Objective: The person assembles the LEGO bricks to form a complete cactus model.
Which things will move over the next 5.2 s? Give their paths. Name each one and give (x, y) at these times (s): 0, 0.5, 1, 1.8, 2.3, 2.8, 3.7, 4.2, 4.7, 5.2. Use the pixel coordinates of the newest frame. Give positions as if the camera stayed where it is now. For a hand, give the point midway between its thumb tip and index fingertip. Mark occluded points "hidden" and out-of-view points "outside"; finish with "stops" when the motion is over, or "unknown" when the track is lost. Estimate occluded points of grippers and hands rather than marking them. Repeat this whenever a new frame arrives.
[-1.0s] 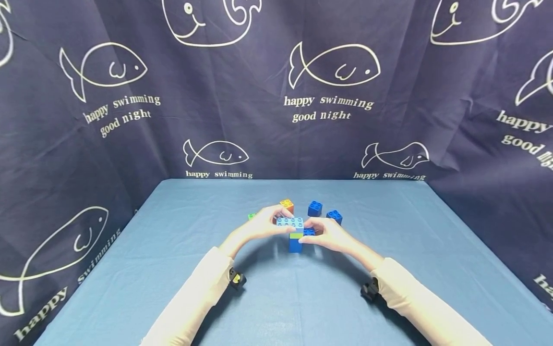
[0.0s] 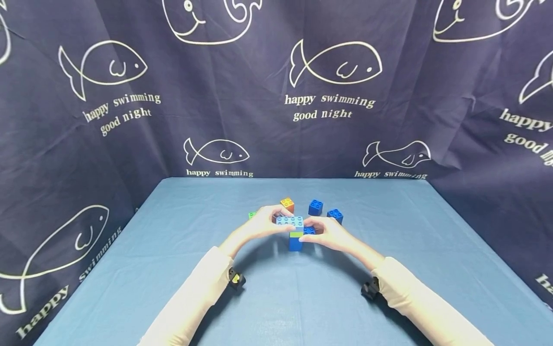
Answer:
flat lime green LEGO piece: hidden hidden hidden (343, 246) (343, 246) (343, 246) (343, 244) (345, 242) (340, 234) (334, 231)
right hand: (305, 234) (305, 233) (309, 233) (328, 233) (340, 235) (345, 237) (347, 243) (347, 242) (344, 235) (337, 231)

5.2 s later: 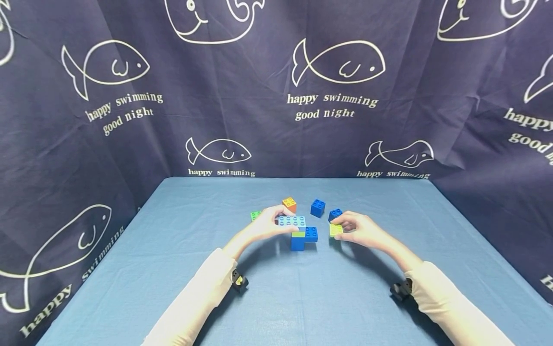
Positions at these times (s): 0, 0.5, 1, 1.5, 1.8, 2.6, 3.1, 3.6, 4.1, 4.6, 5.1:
flat lime green LEGO piece: (336, 231) (328, 227) (321, 227) (318, 229) stops
right hand: (340, 231) (331, 227) (325, 228) (322, 230) (321, 231) (320, 232) (320, 232) (320, 232) (320, 232) (323, 228) (331, 217)

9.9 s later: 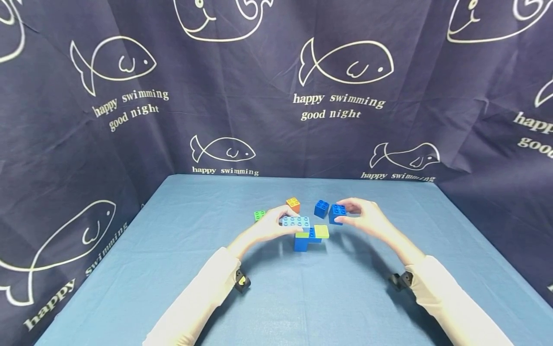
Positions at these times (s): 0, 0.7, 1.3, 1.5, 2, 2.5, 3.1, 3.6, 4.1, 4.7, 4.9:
blue square LEGO brick: (337, 213) (332, 219) (330, 224) stops
right hand: (342, 212) (337, 217) (334, 222) (333, 223) (335, 223) (334, 224) (333, 224) (333, 224) (333, 225) (342, 224) (345, 222)

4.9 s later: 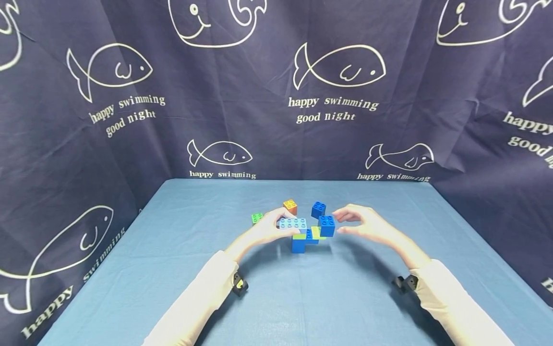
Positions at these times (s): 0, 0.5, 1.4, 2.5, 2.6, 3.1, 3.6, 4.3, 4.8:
right hand: (341, 223) (342, 213) (327, 204) (323, 207) (324, 208) (322, 211) (324, 210) (328, 203) (327, 198)

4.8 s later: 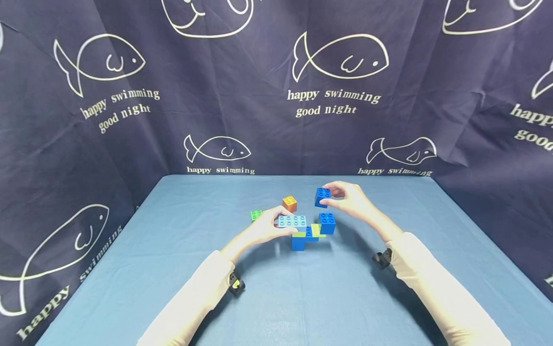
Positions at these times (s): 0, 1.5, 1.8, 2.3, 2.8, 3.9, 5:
blue square LEGO brick: (322, 197) (302, 210) (301, 212) stops
right hand: (328, 195) (306, 209) (305, 211) (306, 214) (304, 214) (304, 216) (311, 210)

